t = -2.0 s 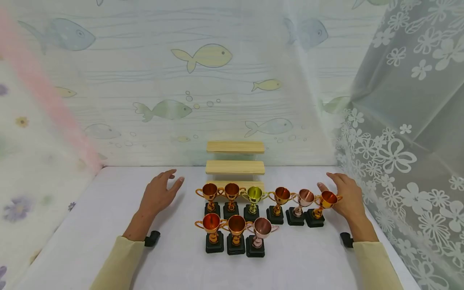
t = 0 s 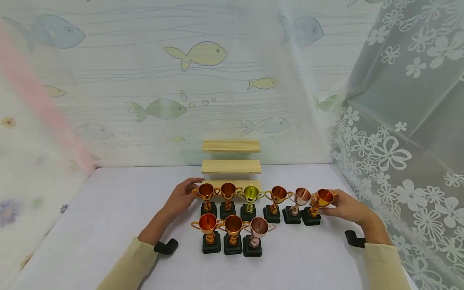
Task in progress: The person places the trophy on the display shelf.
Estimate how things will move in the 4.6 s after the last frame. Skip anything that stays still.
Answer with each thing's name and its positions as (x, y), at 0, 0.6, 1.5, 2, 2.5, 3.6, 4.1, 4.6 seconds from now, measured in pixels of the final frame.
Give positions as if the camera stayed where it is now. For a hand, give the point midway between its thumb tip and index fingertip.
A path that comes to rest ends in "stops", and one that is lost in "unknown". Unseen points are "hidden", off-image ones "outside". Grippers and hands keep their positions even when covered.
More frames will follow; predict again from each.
orange-gold trophy with black base: (317, 207) (318, 206) (325, 194) (325, 182) (312, 163) (264, 126) (239, 119) (220, 121)
right hand: (313, 207) (314, 206) (321, 195) (319, 183) (308, 166) (261, 128) (235, 122) (217, 123)

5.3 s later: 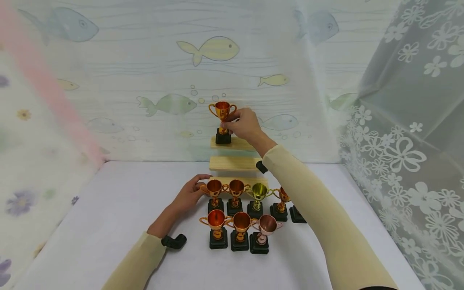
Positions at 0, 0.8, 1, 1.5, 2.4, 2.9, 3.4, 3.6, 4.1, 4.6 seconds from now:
rose-pink trophy with black base: (297, 214) (297, 214) (297, 214) (297, 214) (297, 214) (297, 214) (297, 214) (297, 214) (297, 214) (315, 214)
right hand: (220, 125) (217, 126) (217, 126) (225, 129) (265, 152) (290, 164) (309, 184) (308, 190) (307, 200) (306, 208)

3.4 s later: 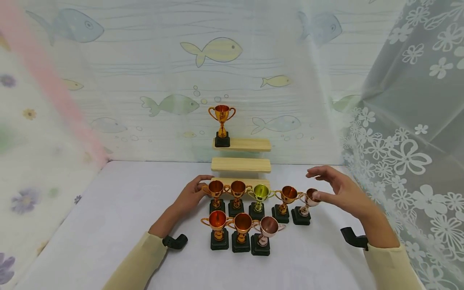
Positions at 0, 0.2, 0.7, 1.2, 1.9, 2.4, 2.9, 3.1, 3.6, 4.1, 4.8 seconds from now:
rose-pink trophy with black base: (307, 207) (307, 207) (307, 207) (308, 207) (310, 206) (317, 202) (320, 195) (320, 192) (321, 179) (309, 155) (278, 132)
right hand: (309, 184) (309, 190) (308, 200) (307, 209) (307, 207) (315, 204) (316, 198) (317, 195) (317, 182) (305, 156) (276, 132)

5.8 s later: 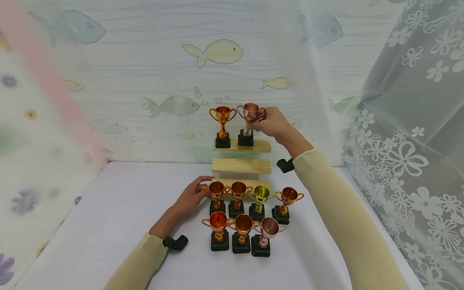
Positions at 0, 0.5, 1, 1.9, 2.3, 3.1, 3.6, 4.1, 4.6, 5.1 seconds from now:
right hand: (250, 124) (241, 128) (244, 129) (242, 129) (250, 129) (273, 152) (287, 166) (293, 178) (291, 193) (286, 201)

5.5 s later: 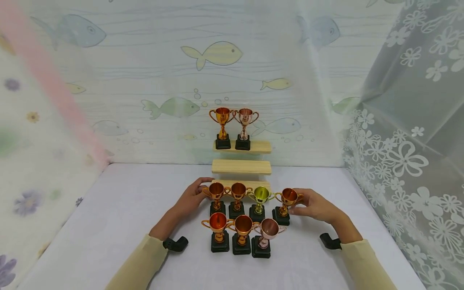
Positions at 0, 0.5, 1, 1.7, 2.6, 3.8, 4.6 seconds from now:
amber-gold trophy with black base: (285, 206) (285, 206) (285, 205) (289, 198) (284, 166) (269, 135) (265, 131)
right hand: (284, 206) (281, 205) (282, 205) (286, 198) (281, 167) (267, 136) (263, 132)

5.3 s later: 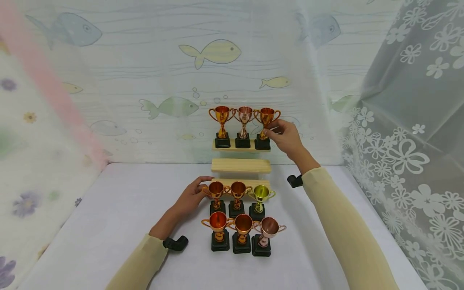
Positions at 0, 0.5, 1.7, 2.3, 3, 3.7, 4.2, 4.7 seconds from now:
right hand: (262, 130) (265, 131) (282, 163) (283, 191) (277, 224) (265, 238) (260, 237) (260, 238)

